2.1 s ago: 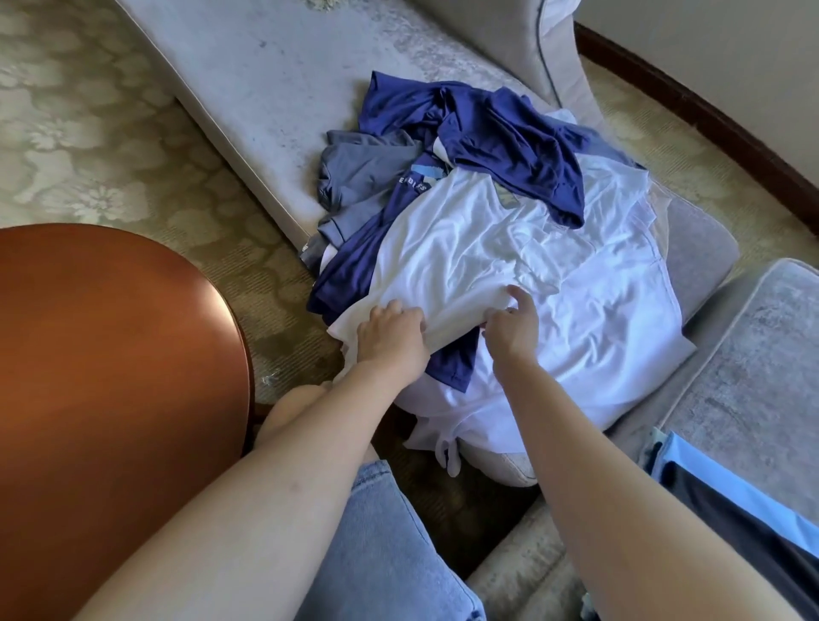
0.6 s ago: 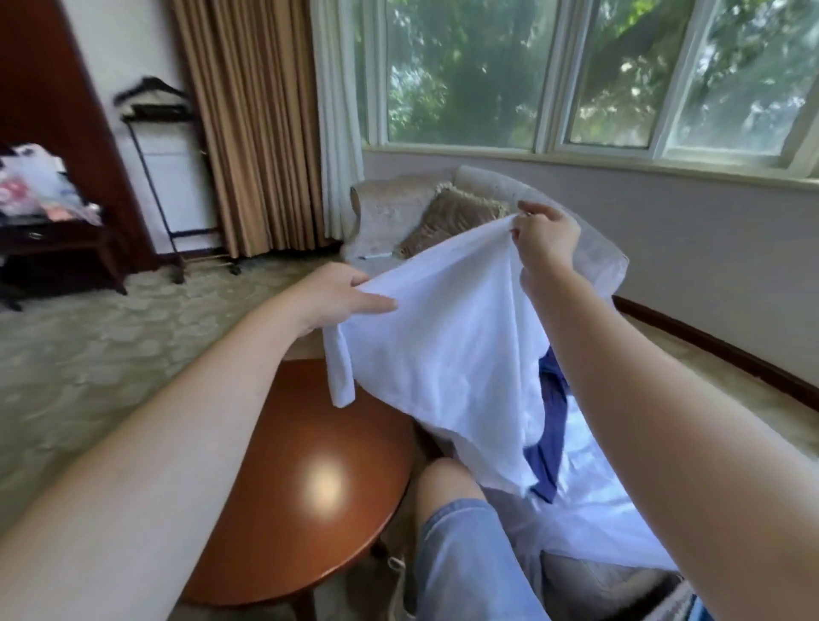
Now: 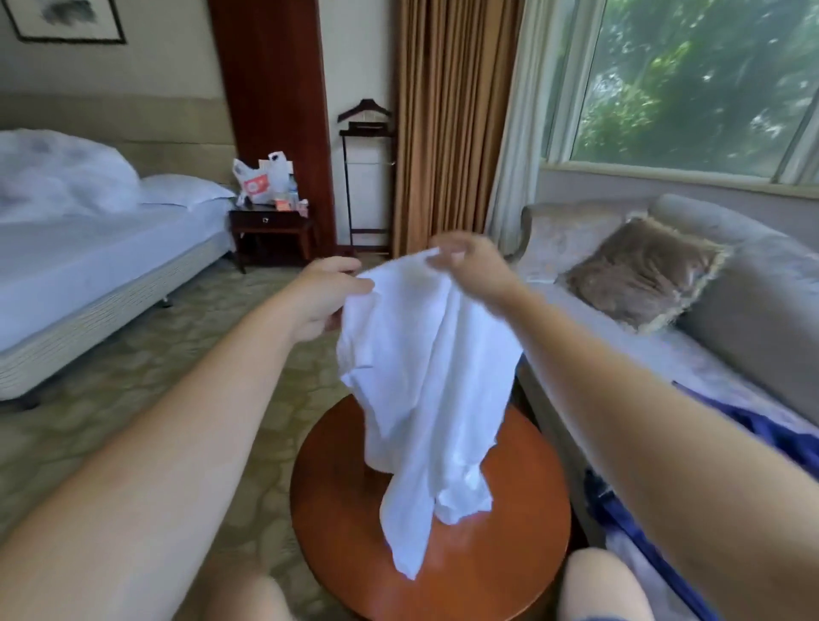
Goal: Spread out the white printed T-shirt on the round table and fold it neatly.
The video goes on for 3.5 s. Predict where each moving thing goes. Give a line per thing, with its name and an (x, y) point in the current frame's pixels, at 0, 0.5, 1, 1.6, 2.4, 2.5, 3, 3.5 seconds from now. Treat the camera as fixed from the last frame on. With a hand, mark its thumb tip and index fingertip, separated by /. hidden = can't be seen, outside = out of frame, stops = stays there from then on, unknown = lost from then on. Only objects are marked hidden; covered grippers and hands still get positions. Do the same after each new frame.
white printed T-shirt: (425, 384) (422, 455) (434, 472) (432, 446) (445, 463) (439, 463) (463, 463) (445, 460)
left hand: (370, 288)/(371, 268) (453, 361)/(456, 353) (495, 426)/(491, 394) (515, 448)/(531, 451) (386, 452)/(396, 452) (365, 447)/(376, 443) (463, 434)/(477, 432) (423, 450)/(433, 462)
right hand: (424, 264)/(427, 248) (460, 375)/(462, 382) (525, 440)/(517, 437) (518, 457)/(528, 465) (593, 452)/(590, 457) (602, 468)/(600, 473) (517, 515)/(518, 521) (473, 442)/(474, 453)

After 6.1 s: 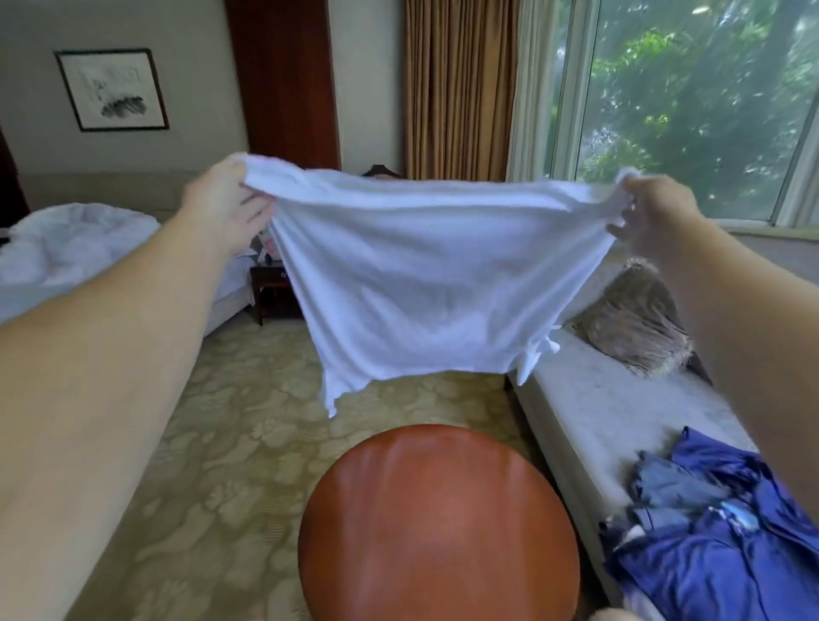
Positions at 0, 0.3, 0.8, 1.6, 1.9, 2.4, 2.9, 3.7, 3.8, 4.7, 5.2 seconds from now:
white printed T-shirt: (433, 275) (440, 445) (438, 537) (429, 528) (433, 560) (436, 554) (431, 549) (442, 560) stops
left hand: (248, 166)/(254, 160) (269, 397)/(284, 393) (332, 518)/(306, 529) (395, 538)/(375, 506) (397, 607)/(365, 566) (393, 539)/(371, 526) (405, 513)/(382, 480) (416, 569)/(397, 535) (410, 570)/(393, 538) (347, 510)/(316, 481) (338, 500)/(312, 472)
right hand: (620, 181)/(622, 178) (644, 376)/(641, 380) (596, 507)/(609, 517) (452, 529)/(467, 497) (457, 597)/(474, 552) (471, 540)/(486, 515) (431, 508)/(449, 481) (474, 570)/(482, 532) (482, 576)/(487, 537) (425, 498)/(439, 474) (427, 497)/(443, 473)

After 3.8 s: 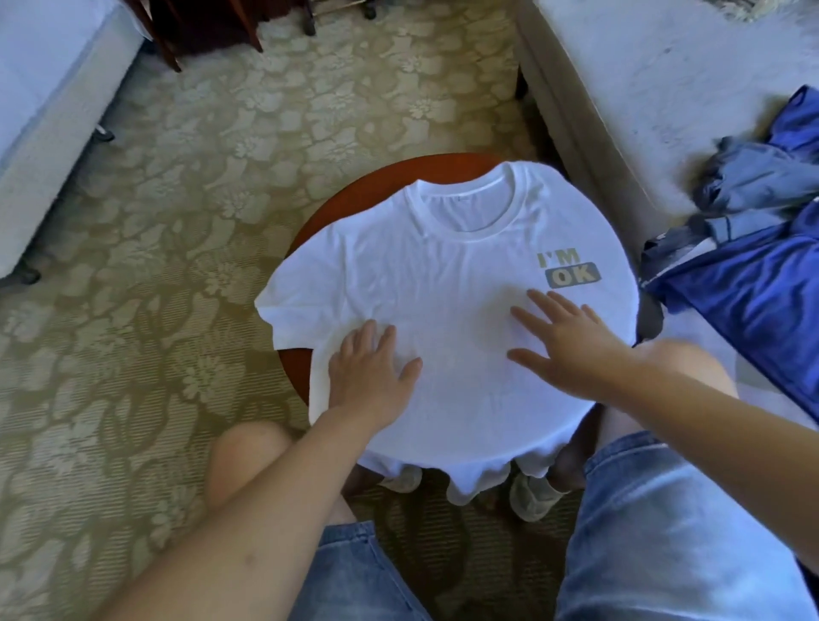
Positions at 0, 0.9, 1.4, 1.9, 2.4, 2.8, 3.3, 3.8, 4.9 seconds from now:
white printed T-shirt: (458, 327) (455, 330) (458, 327) (446, 321) (440, 327) (449, 331) (433, 349) (435, 330) (428, 310)
left hand: (415, 353)/(389, 319) (325, 296)/(274, 270) (310, 287)/(265, 260) (304, 284)/(266, 262) (260, 274)/(222, 219) (379, 254)/(345, 218) (347, 296)/(317, 266) (361, 288)/(322, 264) (531, 263)/(510, 232)
right hand: (508, 347)/(512, 299) (424, 265)/(441, 230) (428, 262)/(446, 228) (404, 261)/(417, 226) (396, 279)/(415, 231) (427, 292)/(446, 251) (377, 299)/(401, 255) (480, 282)/(501, 246) (607, 199)/(601, 198)

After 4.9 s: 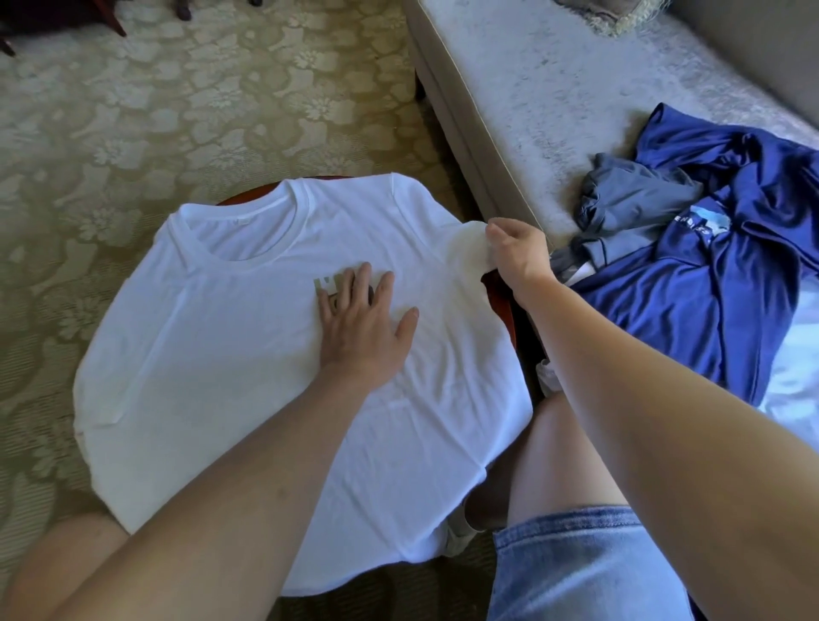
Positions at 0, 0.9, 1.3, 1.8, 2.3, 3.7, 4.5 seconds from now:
white printed T-shirt: (297, 371) (312, 390) (305, 389) (305, 393) (321, 378) (304, 425) (313, 356)
left hand: (410, 306)/(387, 269) (246, 328)/(204, 296) (238, 328)/(201, 302) (241, 329)/(203, 301) (272, 298)/(226, 273) (98, 517)/(31, 464) (121, 317)/(80, 265)
right hand: (486, 228)/(483, 225) (405, 306)/(387, 280) (373, 242)/(355, 206) (353, 247)/(338, 213) (373, 272)/(392, 235) (523, 405)/(538, 370) (461, 231)/(467, 175)

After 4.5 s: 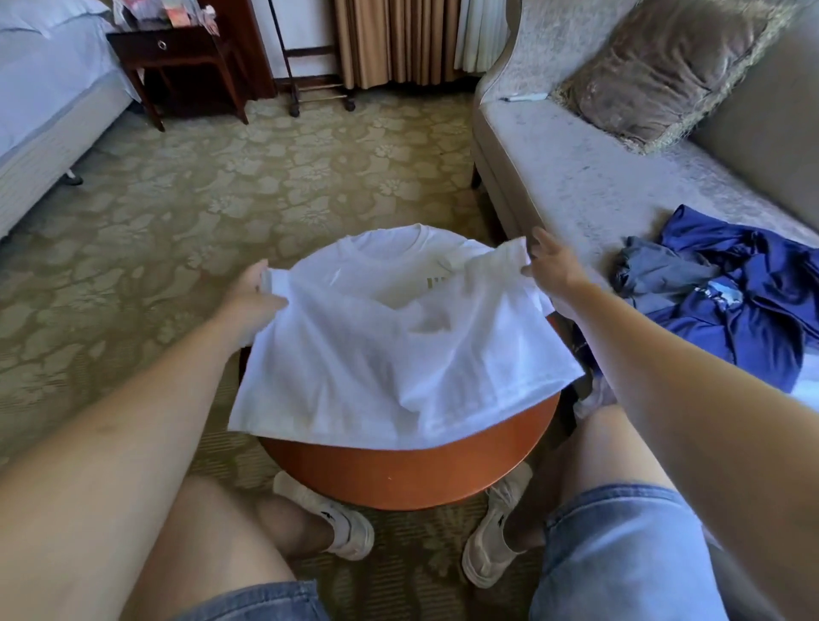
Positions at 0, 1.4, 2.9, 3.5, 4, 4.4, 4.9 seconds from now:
white printed T-shirt: (407, 348) (416, 363) (403, 435) (394, 294) (397, 306) (397, 327) (398, 351)
left hand: (285, 300)/(263, 264) (304, 378)/(309, 344) (186, 423)/(189, 432) (199, 198)/(200, 191) (322, 253)/(297, 232) (340, 330)/(317, 307) (306, 356)/(275, 340)
right hand: (528, 269)/(533, 233) (556, 374)/(540, 341) (624, 342)/(621, 364) (556, 166)/(548, 185) (460, 246)/(481, 223) (442, 321)/(461, 292) (444, 347)/(466, 310)

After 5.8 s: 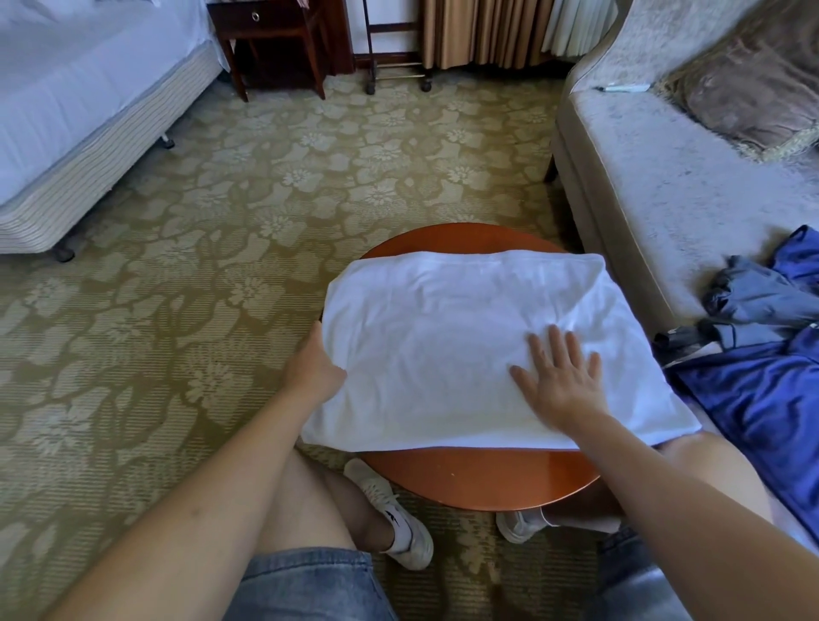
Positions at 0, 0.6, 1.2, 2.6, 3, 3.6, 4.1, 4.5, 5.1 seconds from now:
white printed T-shirt: (473, 352) (471, 348) (483, 346) (465, 347) (462, 359) (466, 355) (465, 364) (476, 386) (490, 412)
left hand: (342, 368)/(312, 318) (339, 357)/(335, 326) (464, 292)/(447, 249) (436, 386)/(416, 326) (397, 342)/(348, 316) (400, 347)/(367, 314) (375, 348)/(372, 322) (377, 353)/(382, 340) (382, 384)/(379, 362)
right hand: (515, 366)/(534, 329) (501, 371)/(517, 329) (566, 338)/(564, 336) (523, 344)/(526, 342) (554, 346)/(586, 320) (539, 319)/(580, 288) (550, 339)/(560, 302) (586, 366)/(571, 347) (607, 392)/(601, 386)

